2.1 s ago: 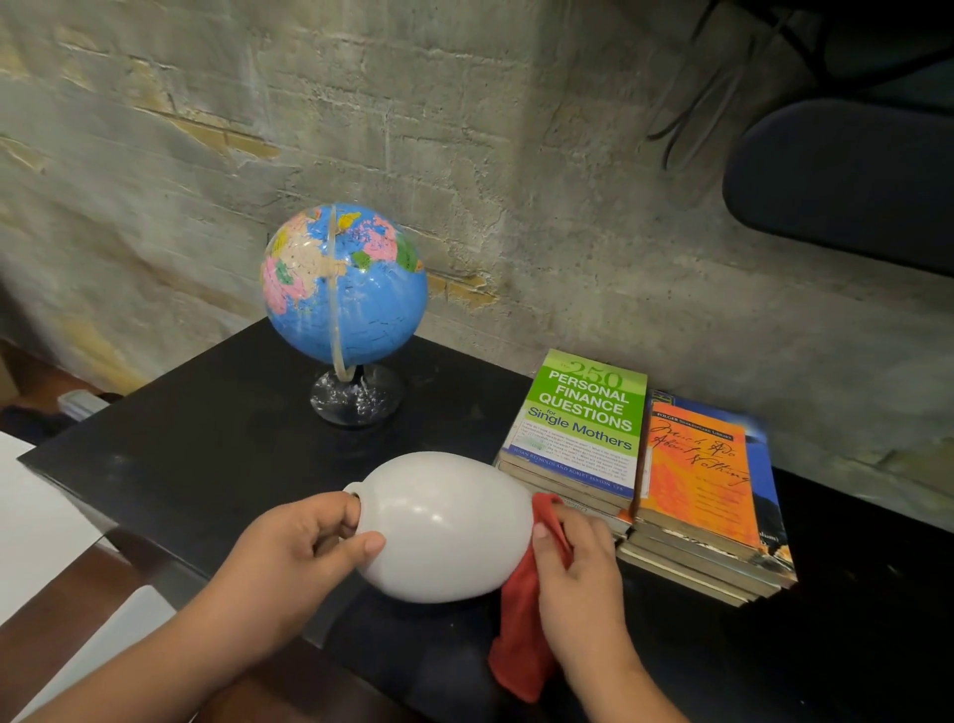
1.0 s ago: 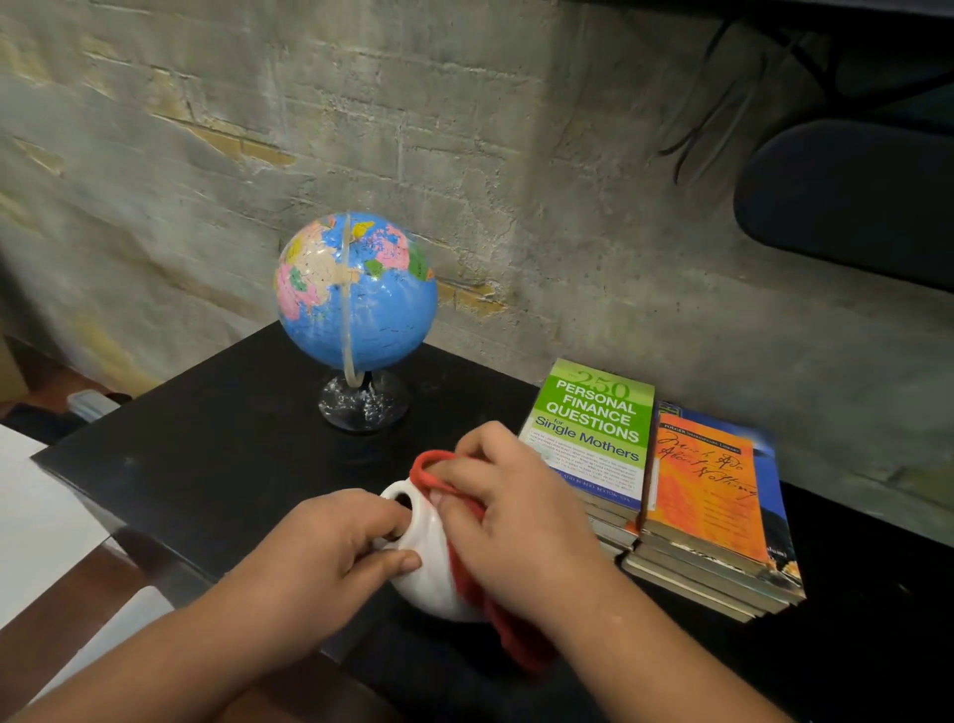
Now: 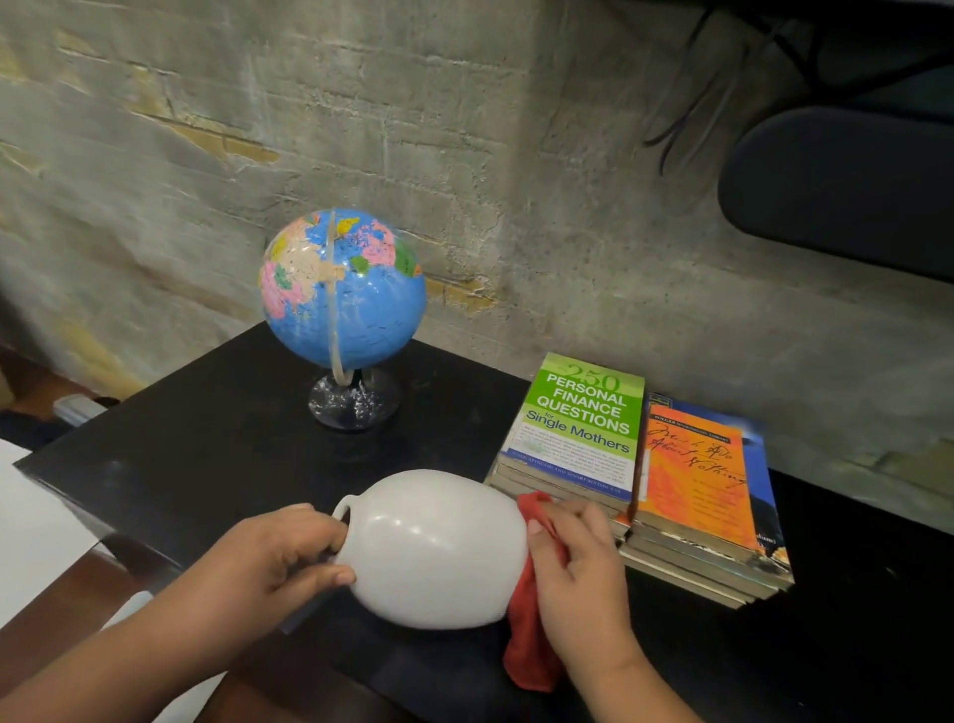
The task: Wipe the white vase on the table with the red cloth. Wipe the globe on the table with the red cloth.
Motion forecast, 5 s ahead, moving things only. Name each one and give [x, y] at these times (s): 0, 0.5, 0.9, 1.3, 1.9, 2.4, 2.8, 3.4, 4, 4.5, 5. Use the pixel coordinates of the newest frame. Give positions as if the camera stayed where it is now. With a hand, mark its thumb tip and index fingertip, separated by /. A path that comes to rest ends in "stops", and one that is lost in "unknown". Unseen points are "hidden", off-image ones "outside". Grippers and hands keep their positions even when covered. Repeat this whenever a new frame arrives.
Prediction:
white vase: [437, 549] [443, 533] [416, 522] [408, 454] [412, 445] [388, 415] [437, 367] [477, 338] [344, 296] stops
red cloth: [526, 611] [526, 617] [477, 597] [532, 614] [546, 608] [463, 591] [521, 558] [537, 528] [526, 534] [493, 539] [450, 496]
globe on a clear stand: [343, 289] [343, 289] [343, 289] [343, 289] [343, 289] [343, 289] [343, 289] [343, 289] [343, 289] [351, 292] [305, 345]
left hand: [358, 576]/[336, 571] [363, 548]/[353, 544] [339, 502]/[317, 549] [365, 405]/[353, 423] [395, 422]/[393, 349] [413, 497]/[368, 401] [451, 431]/[417, 363] [481, 398]/[447, 341] [423, 352]/[430, 329] [351, 276]/[318, 278] [212, 330]/[188, 326]
right hand: [529, 522]/[517, 502] [542, 537]/[547, 506] [459, 571]/[462, 533] [519, 537]/[516, 510] [530, 542]/[548, 490] [439, 536]/[477, 434] [511, 495]/[529, 425] [531, 468]/[550, 409] [514, 471]/[530, 416] [479, 487]/[488, 429] [430, 447]/[439, 406]

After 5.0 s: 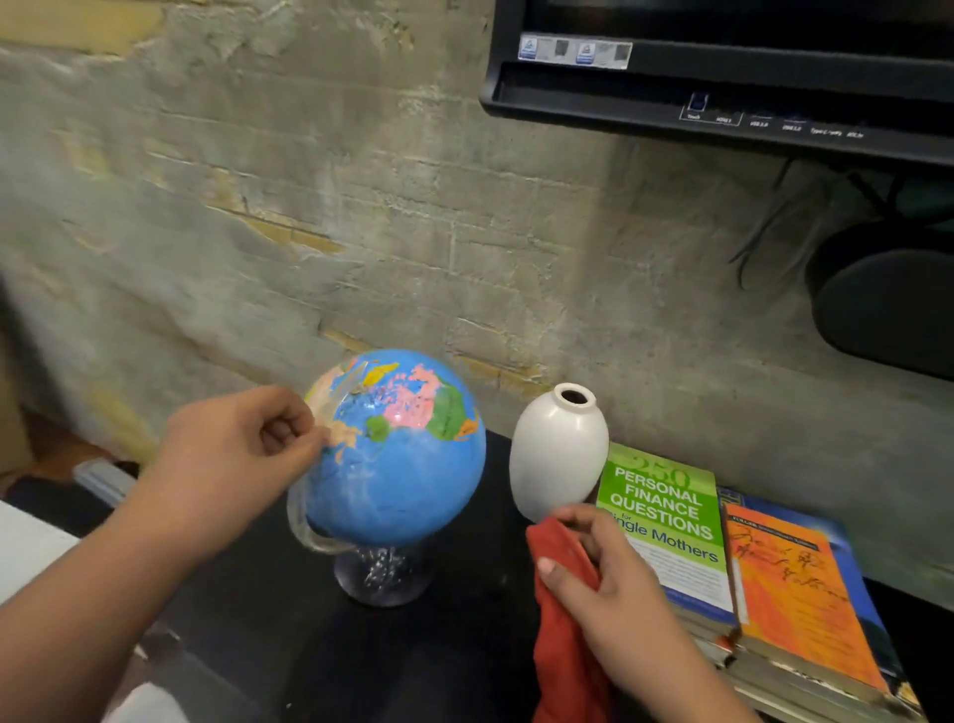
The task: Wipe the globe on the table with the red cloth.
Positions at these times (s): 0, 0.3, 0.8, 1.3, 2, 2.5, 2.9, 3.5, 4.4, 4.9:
red cloth: [563, 629] [507, 536] [422, 504] [439, 569] [445, 585] [435, 626] [458, 561] [422, 555] [421, 606] [423, 579]
globe on a clear stand: [391, 447] [323, 496] [317, 503] [325, 503] [329, 506] stops
left hand: [324, 445]/[309, 446] [223, 496]/[211, 471] [272, 440]/[264, 437] [267, 446]/[254, 441] [284, 458]/[265, 456] [286, 457]/[269, 458] [293, 465]/[281, 464] [295, 463]/[269, 460] [278, 456]/[261, 452] [279, 466]/[260, 462]
right hand: [533, 569]/[542, 523] [483, 462]/[497, 411] [385, 421]/[365, 397] [428, 494]/[407, 460] [441, 488]/[427, 459] [422, 551]/[404, 514] [429, 464]/[399, 432] [406, 494]/[362, 464] [428, 542]/[409, 491] [421, 518]/[381, 477]

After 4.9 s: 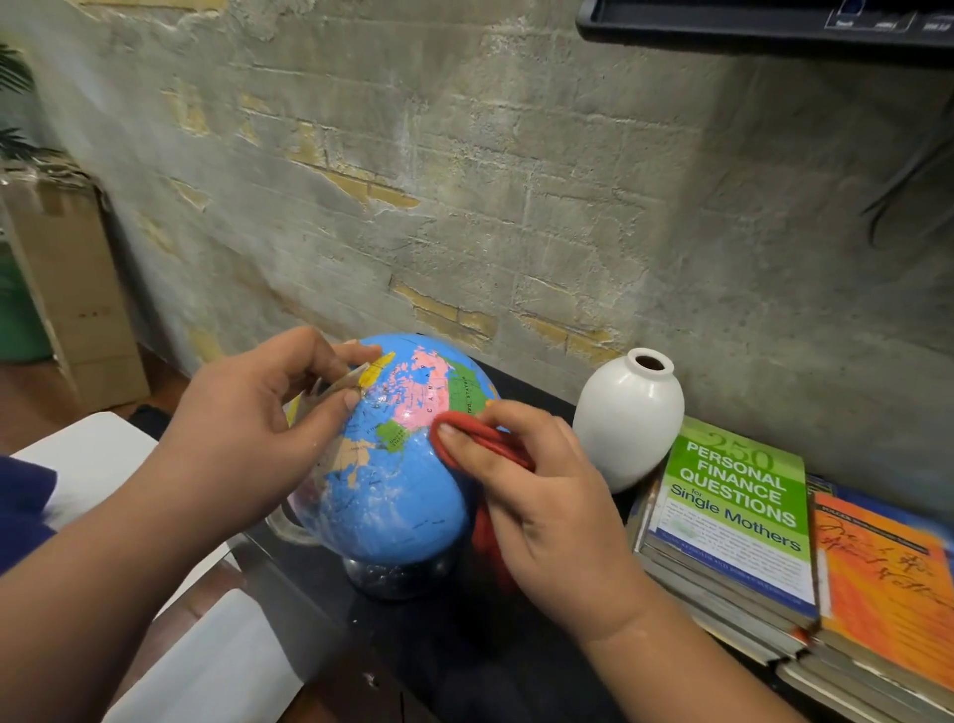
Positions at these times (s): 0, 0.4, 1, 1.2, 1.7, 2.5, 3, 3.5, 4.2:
red cloth: [487, 522] [477, 529] [472, 581] [488, 536] [495, 520] [448, 421] [473, 392] [518, 480] [494, 595]
left hand: [358, 397]/[340, 393] [359, 395]/[339, 395] [349, 387]/[333, 387] [355, 388]/[340, 389] [355, 396]/[340, 396] [372, 398]/[358, 394] [374, 415]/[363, 407] [360, 399]/[342, 392] [356, 385]/[345, 383]
right hand: [488, 464]/[451, 420] [476, 471]/[441, 421] [473, 523]/[441, 474] [494, 482]/[468, 426] [487, 443]/[453, 395] [431, 448]/[384, 412] [440, 380]/[405, 362] [505, 402]/[484, 351] [500, 558]/[504, 490]

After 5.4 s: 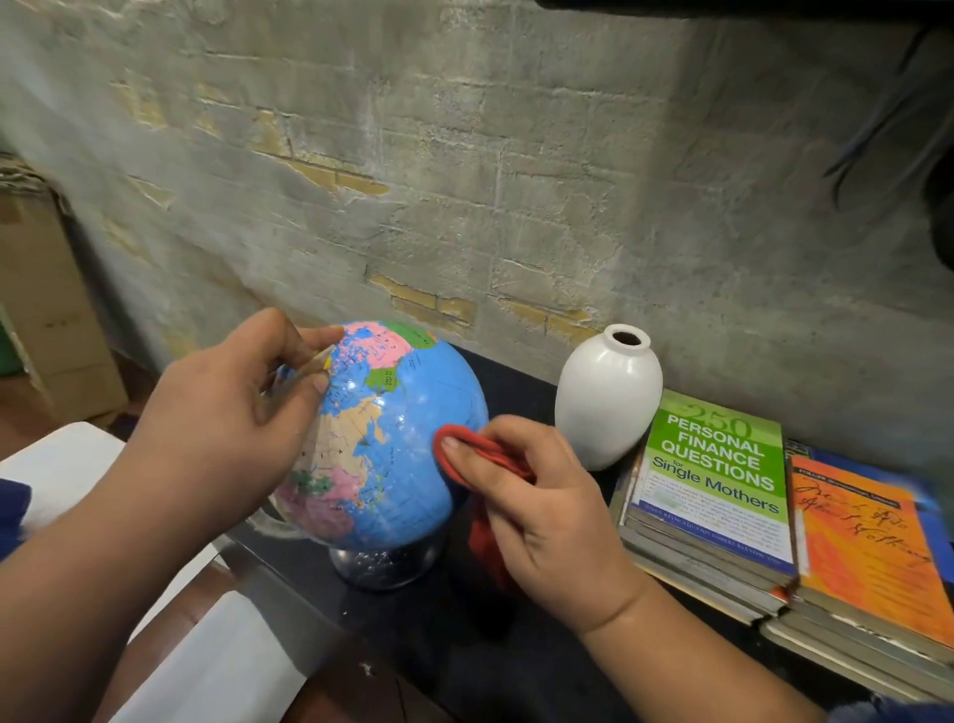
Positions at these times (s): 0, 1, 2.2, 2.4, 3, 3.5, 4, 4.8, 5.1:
red cloth: [484, 522] [472, 444] [478, 483] [451, 425] [460, 471] [443, 464] [466, 484] [491, 577] [443, 556]
right hand: [485, 469]/[449, 426] [434, 372]/[397, 340] [483, 490]/[440, 462] [452, 432]/[399, 400] [464, 479]/[422, 446] [450, 473]/[397, 445] [422, 391]/[375, 358] [488, 536]/[456, 485] [432, 534]/[414, 466]

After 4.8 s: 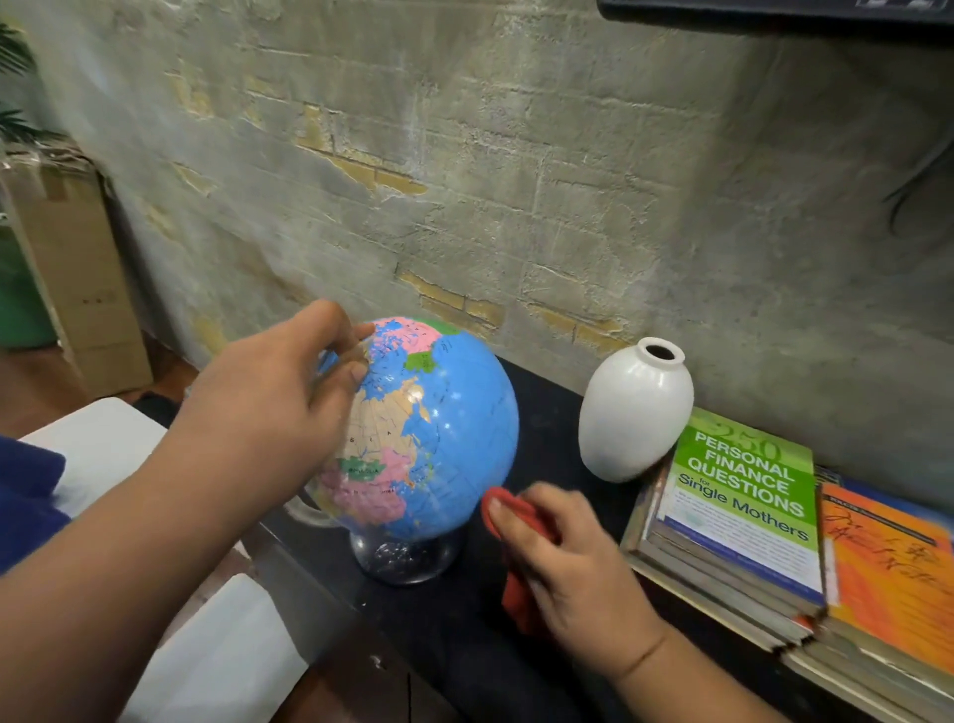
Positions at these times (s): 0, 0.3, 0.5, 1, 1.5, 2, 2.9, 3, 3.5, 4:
red cloth: [517, 581] [473, 557] [494, 564] [506, 568] [521, 588] [494, 576] [461, 573] [487, 571] [462, 557] [403, 575]
globe on a clear stand: [411, 429] [421, 431] [418, 433] [415, 434] [416, 438] [437, 441] [410, 446] [410, 449] [394, 445] [387, 441]
left hand: [363, 366]/[351, 357] [369, 365]/[352, 362] [369, 366]/[352, 363] [369, 368]/[351, 362] [363, 377]/[351, 377] [395, 384]/[373, 381] [393, 388]/[367, 387] [386, 394]/[363, 382] [378, 384]/[358, 375] [387, 400]/[378, 381]
right hand: [515, 540]/[487, 487] [461, 533]/[451, 465] [484, 543]/[468, 481] [501, 536]/[474, 474] [519, 524]/[509, 461] [517, 484]/[541, 421] [507, 460]/[504, 393] [528, 451]/[515, 404] [481, 422]/[495, 381] [401, 426]/[373, 349]

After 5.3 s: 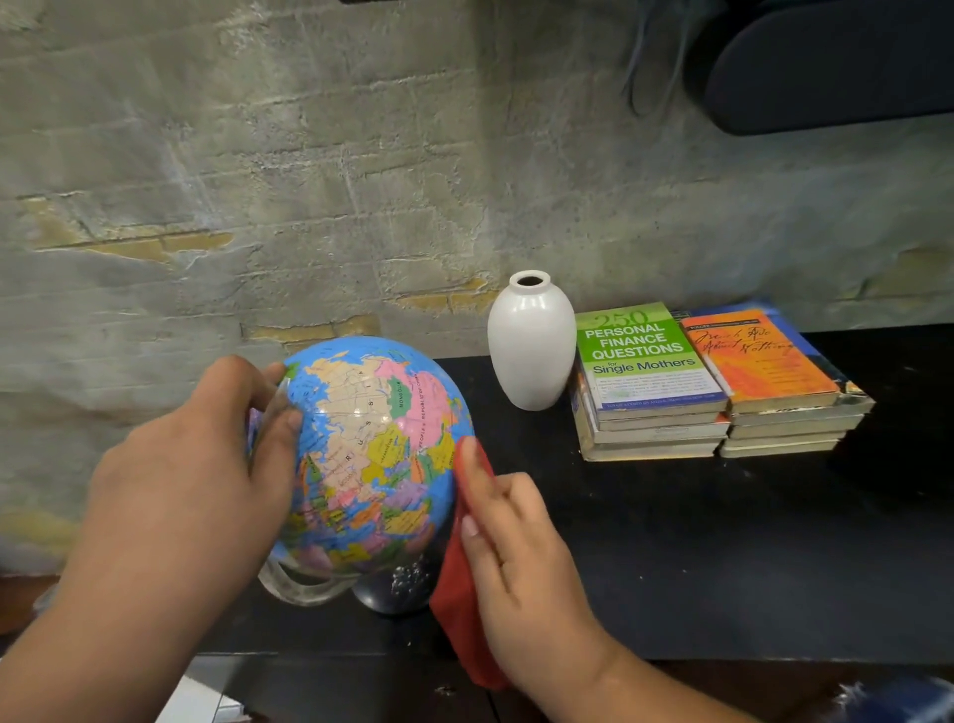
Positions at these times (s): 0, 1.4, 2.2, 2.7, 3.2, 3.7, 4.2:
red cloth: [458, 589] [433, 545] [525, 594] [466, 633] [451, 676] [469, 673] [418, 632]
globe on a clear stand: [362, 456] [345, 465] [359, 475] [245, 513] [235, 523] [250, 515] [238, 532]
left hand: [295, 409]/[268, 417] [304, 407]/[278, 418] [258, 427]/[244, 428] [68, 508]/[60, 512] [82, 532]/[92, 545] [94, 532]/[112, 544] [98, 551]/[119, 553]
right hand: [454, 522]/[447, 445] [374, 436]/[339, 403] [491, 487]/[484, 452] [391, 535]/[389, 428] [401, 615]/[337, 521] [400, 575]/[372, 501] [383, 518]/[367, 491]

